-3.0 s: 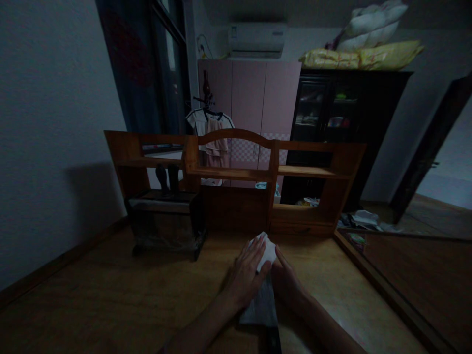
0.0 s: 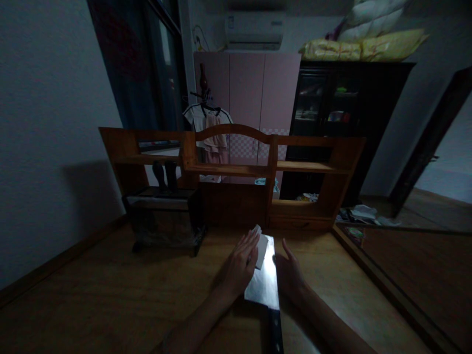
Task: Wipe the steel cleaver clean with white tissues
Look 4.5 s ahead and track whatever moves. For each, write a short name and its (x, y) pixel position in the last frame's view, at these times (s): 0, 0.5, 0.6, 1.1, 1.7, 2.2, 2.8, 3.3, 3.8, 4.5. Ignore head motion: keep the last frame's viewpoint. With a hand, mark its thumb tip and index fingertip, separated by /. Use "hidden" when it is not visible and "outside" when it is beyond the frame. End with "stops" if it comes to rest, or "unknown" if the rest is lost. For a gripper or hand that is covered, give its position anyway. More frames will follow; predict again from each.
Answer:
white tissue: (259, 248) (268, 258) (262, 253) (273, 279) (266, 255) (257, 248) (271, 259) (263, 247) (263, 248) (274, 259)
left hand: (257, 249)/(263, 235) (266, 257)/(273, 247) (260, 252)/(265, 242) (275, 269)/(286, 267) (264, 256)/(274, 247) (255, 249)/(261, 240) (268, 261)/(275, 248) (269, 264)/(272, 244) (269, 265)/(269, 241) (275, 273)/(282, 254)
right hand: (279, 240)/(266, 255) (277, 242)/(262, 246) (278, 241)/(260, 246) (279, 243)/(267, 256) (277, 241)/(265, 252) (279, 242)/(261, 247) (279, 241)/(264, 244) (284, 240)/(261, 243) (281, 241)/(261, 244) (279, 241)/(262, 247)

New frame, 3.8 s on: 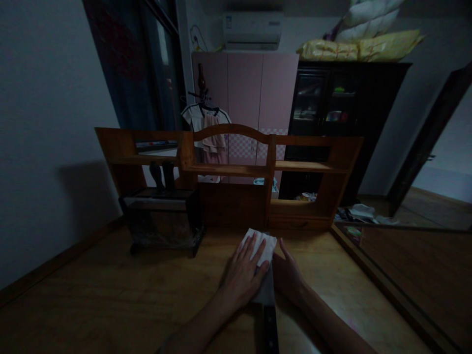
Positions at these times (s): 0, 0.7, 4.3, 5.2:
steel cleaver with black handle: (266, 290) (268, 294) (263, 288) (258, 271)
white tissue: (262, 248) (272, 259) (266, 245) (264, 249)
left hand: (268, 265)/(267, 241) (274, 273)/(281, 254) (270, 259)/(275, 240) (266, 266)/(274, 247)
right hand: (280, 240)/(259, 244) (278, 241)/(261, 247) (266, 256)/(257, 271) (271, 245)/(265, 243)

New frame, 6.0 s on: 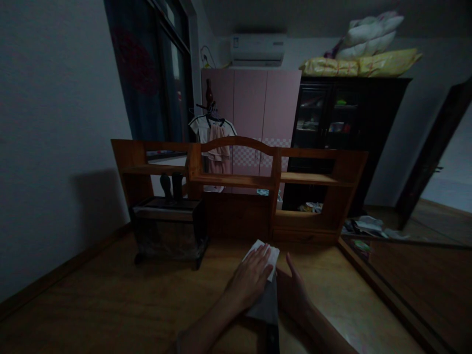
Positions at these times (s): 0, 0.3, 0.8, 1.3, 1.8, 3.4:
steel cleaver with black handle: (267, 303) (267, 304) (271, 299) (274, 295) (276, 292) (275, 297)
white tissue: (266, 258) (267, 258) (255, 252) (281, 274) (269, 258) (278, 268)
left hand: (271, 270)/(274, 251) (273, 275)/(274, 252) (258, 257)/(259, 241) (280, 281)/(286, 262) (278, 277)/(280, 254) (276, 277)/(282, 259)

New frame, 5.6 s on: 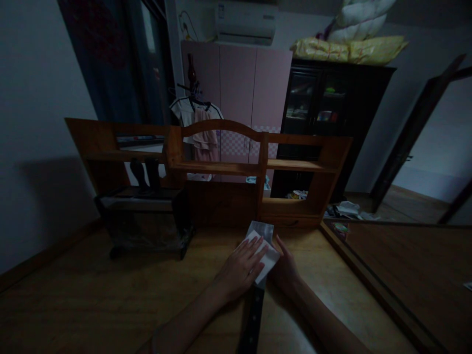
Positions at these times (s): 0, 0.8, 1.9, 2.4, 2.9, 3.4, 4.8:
steel cleaver with black handle: (260, 280) (260, 278) (260, 277) (261, 277) (257, 279) (249, 283) (249, 291)
white tissue: (264, 257) (264, 254) (260, 251) (265, 255) (266, 263) (246, 247) (257, 252)
left hand: (262, 265)/(268, 245) (263, 265)/(268, 244) (262, 262)/(266, 241) (266, 268)/(270, 246) (270, 275)/(273, 251) (245, 248)/(248, 236) (259, 260)/(264, 242)
right hand: (274, 238)/(259, 238) (274, 238)/(259, 238) (273, 239)/(260, 237) (276, 238)/(260, 240) (275, 237)/(259, 245) (270, 240)/(255, 248) (265, 242)/(250, 243)

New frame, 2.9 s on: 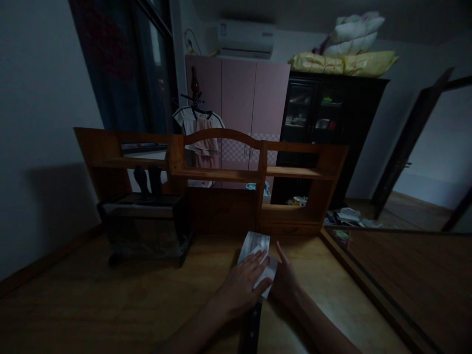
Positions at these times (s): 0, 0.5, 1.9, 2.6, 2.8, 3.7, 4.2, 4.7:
steel cleaver with black handle: (257, 288) (248, 292) (248, 301) (243, 306) (243, 307) (250, 300) (251, 301) hidden
white tissue: (265, 271) (245, 255) (256, 259) (249, 257) (250, 258) stops
left hand: (270, 283)/(272, 259) (244, 256)/(248, 243) (258, 268)/(263, 250) (248, 256)/(253, 244) (249, 258)/(254, 246) unknown
right hand: (275, 245)/(259, 252) (269, 247)/(255, 256) (265, 250)/(249, 250) (261, 254)/(244, 258) (261, 254)/(245, 258) (271, 251)/(255, 248) (270, 252)/(255, 249) unknown

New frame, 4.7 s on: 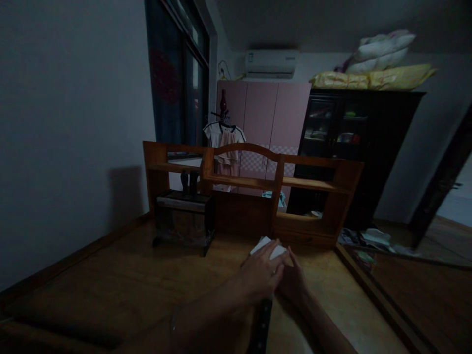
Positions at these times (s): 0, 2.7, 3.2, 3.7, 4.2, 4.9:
white tissue: (268, 250) (267, 265) (268, 264) (269, 266) (271, 266) (265, 258)
left hand: (287, 274)/(295, 261) (264, 258)/(269, 256) (263, 256)/(266, 256) (263, 255)/(263, 257) (265, 264)/(275, 254) (269, 273)/(270, 250)

